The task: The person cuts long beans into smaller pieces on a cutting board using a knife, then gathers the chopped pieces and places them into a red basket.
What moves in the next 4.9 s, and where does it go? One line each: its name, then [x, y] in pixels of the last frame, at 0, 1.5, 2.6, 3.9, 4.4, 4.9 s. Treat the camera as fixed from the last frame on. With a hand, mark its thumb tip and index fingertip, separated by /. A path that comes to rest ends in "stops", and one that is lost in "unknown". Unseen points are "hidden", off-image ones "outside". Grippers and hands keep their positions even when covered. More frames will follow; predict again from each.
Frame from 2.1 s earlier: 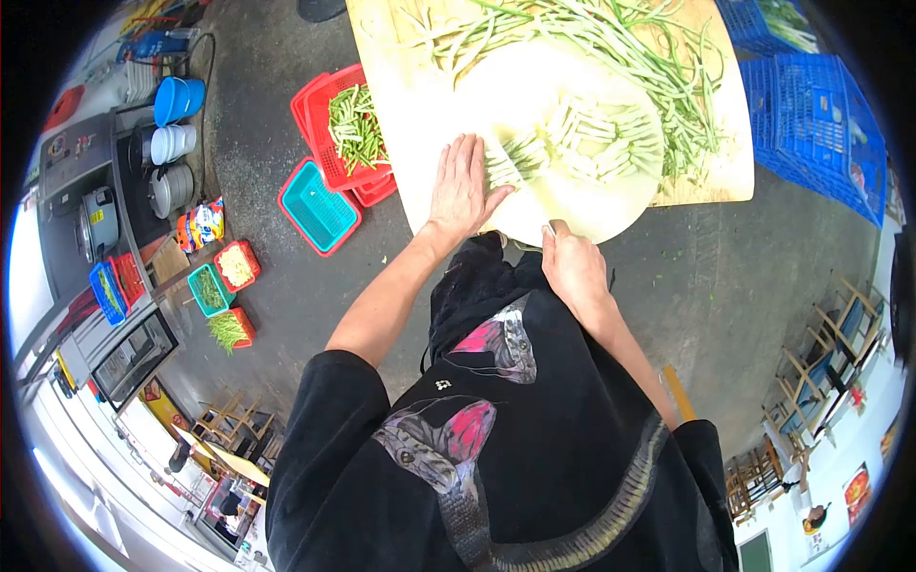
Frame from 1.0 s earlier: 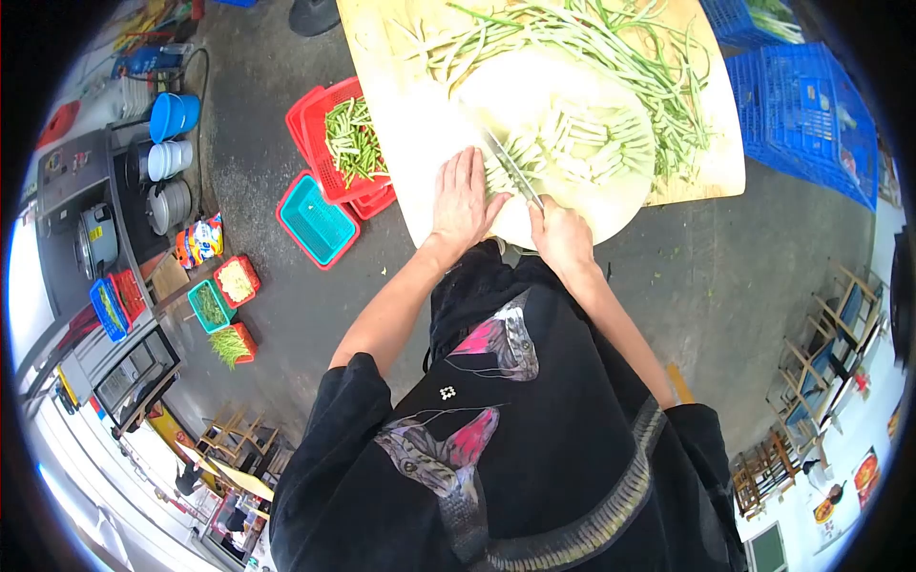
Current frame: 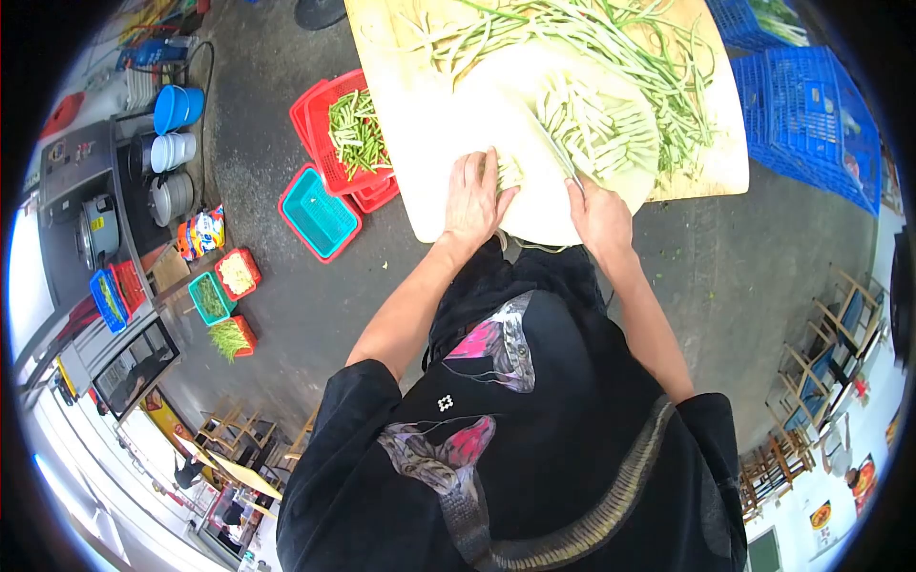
steel kitchen knife: [555, 147] [550, 161] [550, 180] [558, 171] [530, 199] [516, 194]
bunch of long beans: [504, 170] [523, 159] [513, 165] [494, 171] stops
left hand: [514, 192]/[491, 152] [519, 182]/[512, 134] [511, 188]/[500, 141] [478, 176]/[475, 151] [490, 186]/[482, 169] [495, 188]/[485, 170]
right hand: [569, 185]/[577, 193] [564, 209]/[568, 210] [562, 227]/[568, 222] [569, 224]/[574, 220] [535, 232]/[539, 223] [527, 228]/[532, 222]

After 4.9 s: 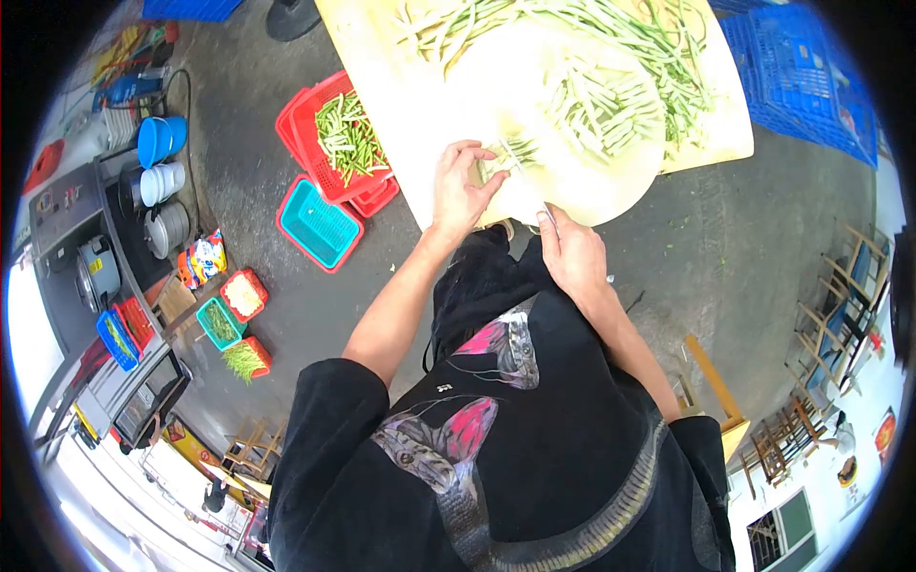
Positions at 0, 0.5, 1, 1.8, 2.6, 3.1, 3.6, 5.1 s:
steel kitchen knife: [527, 180] [522, 185] [519, 186] [516, 181] [513, 163] [559, 155] [591, 174] [629, 224]
left hand: [503, 177]/[490, 159] [500, 176]/[491, 163] [501, 177]/[491, 165] [498, 177]/[491, 166] [497, 170]/[486, 161] [497, 174]/[491, 162] [482, 168]/[472, 158] [532, 212]/[523, 206]
right hand: [543, 216]/[546, 209] [541, 218]/[544, 211] [539, 217]/[542, 210] [534, 208]/[543, 207] [526, 186]/[535, 189] [579, 215]/[578, 209] [607, 235]/[606, 235] [653, 259]/[650, 249]

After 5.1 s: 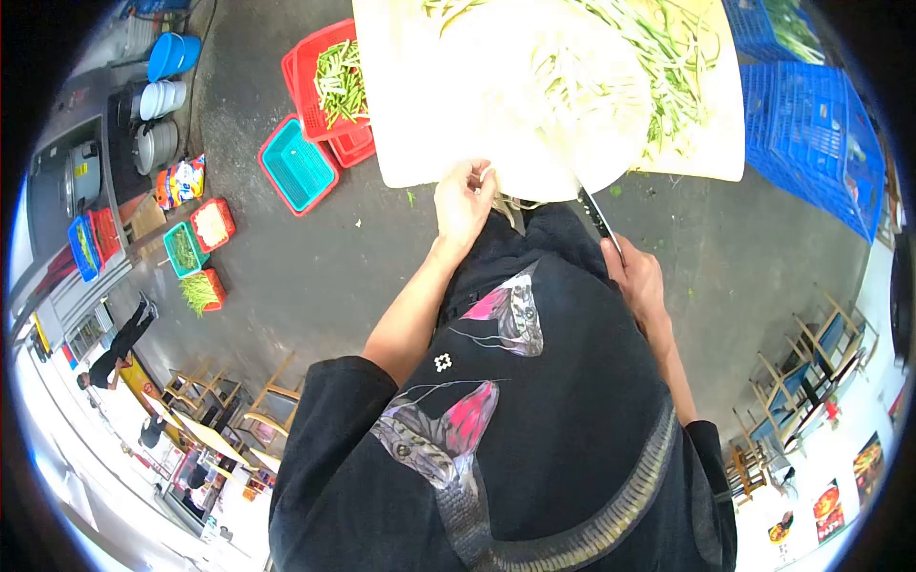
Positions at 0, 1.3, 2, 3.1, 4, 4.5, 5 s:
steel kitchen knife: [588, 204] [557, 204] [558, 203] [658, 270] [713, 189] [695, 169] [623, 196]
left hand: [491, 173]/[484, 166] [489, 163]/[486, 158] [490, 162]/[487, 158] [569, 199]/[564, 193] [626, 127]/[617, 117] [472, 188]/[461, 179] [485, 105]/[479, 84]
right hand: [606, 244]/[606, 235] [581, 242]/[585, 232] [582, 238]/[586, 234] [645, 311]/[635, 324] [720, 236]/[714, 243] [706, 217]/[700, 223] [639, 253]/[642, 242]

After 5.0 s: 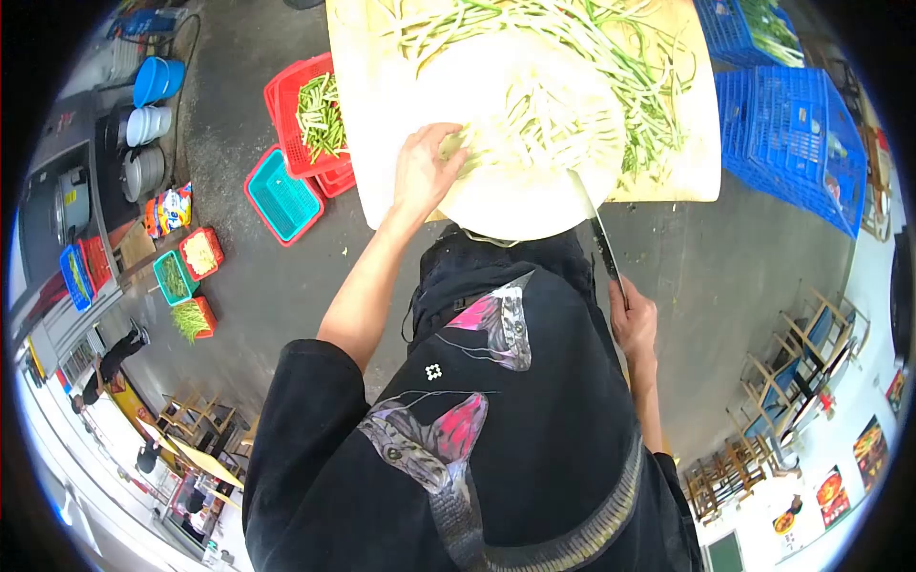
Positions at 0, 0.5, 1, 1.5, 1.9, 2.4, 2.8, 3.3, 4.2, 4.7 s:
steel kitchen knife: [597, 232] [581, 228] [572, 222] [559, 233] [568, 233] [592, 228] [580, 227] stops
bunch of long beans: [464, 147] [463, 145] [471, 143] [469, 142] [467, 136] [462, 137] [463, 133] [456, 135] [466, 138] [449, 127]
right hand: [614, 286]/[616, 275] [596, 280]/[599, 267] [592, 270]/[594, 258] [576, 279]/[580, 268] [582, 280]/[583, 268] [598, 280]/[598, 273] [592, 276]/[592, 289] [591, 273]/[592, 287] [588, 272]/[587, 264] [588, 273]/[586, 264]

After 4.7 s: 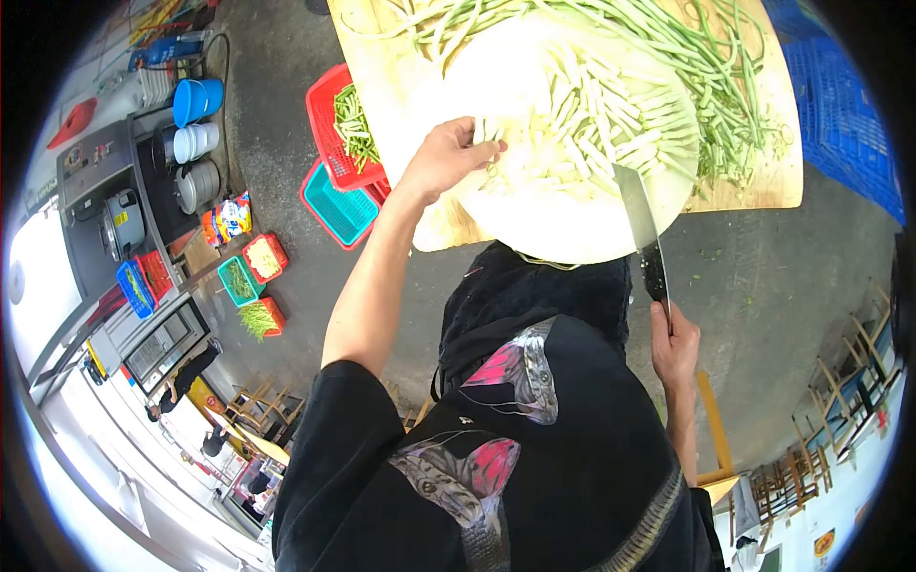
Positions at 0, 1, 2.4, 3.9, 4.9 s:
steel kitchen knife: [646, 242] [648, 246] [660, 247] [622, 234] [595, 271]
bunch of long beans: [487, 136] [492, 134] [645, 83] hidden hidden
left hand: [502, 147]/[496, 145] [507, 142]/[493, 138] [656, 93]/[645, 64] [501, 141]/[498, 136] [540, 231]/[535, 229]
right hand: [658, 305]/[656, 293] [659, 309]/[658, 300] [665, 313]/[666, 300] [641, 298]/[641, 283] [627, 326]/[631, 308]

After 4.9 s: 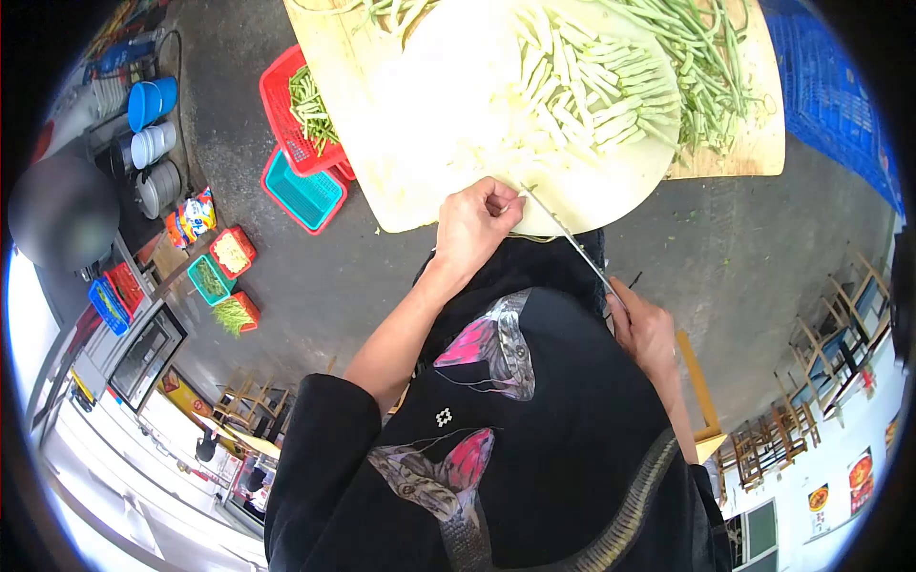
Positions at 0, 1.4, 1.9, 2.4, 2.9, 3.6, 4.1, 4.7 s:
steel kitchen knife: [574, 243] [597, 244] [596, 238] [599, 236] [609, 232] [610, 225] stops
left hand: [515, 204]/[509, 202] [513, 183]/[512, 170] [498, 176]/[492, 165] [501, 147]/[491, 143] [607, 59]/[597, 43] [521, 150]/[521, 136] [503, 161]/[506, 156] [504, 135]/[494, 125]
right hand: [611, 299]/[614, 280] [625, 304]/[626, 289] [627, 300]/[627, 285] [627, 296]/[628, 282] [633, 297]/[634, 285] [634, 291]/[633, 275] stops

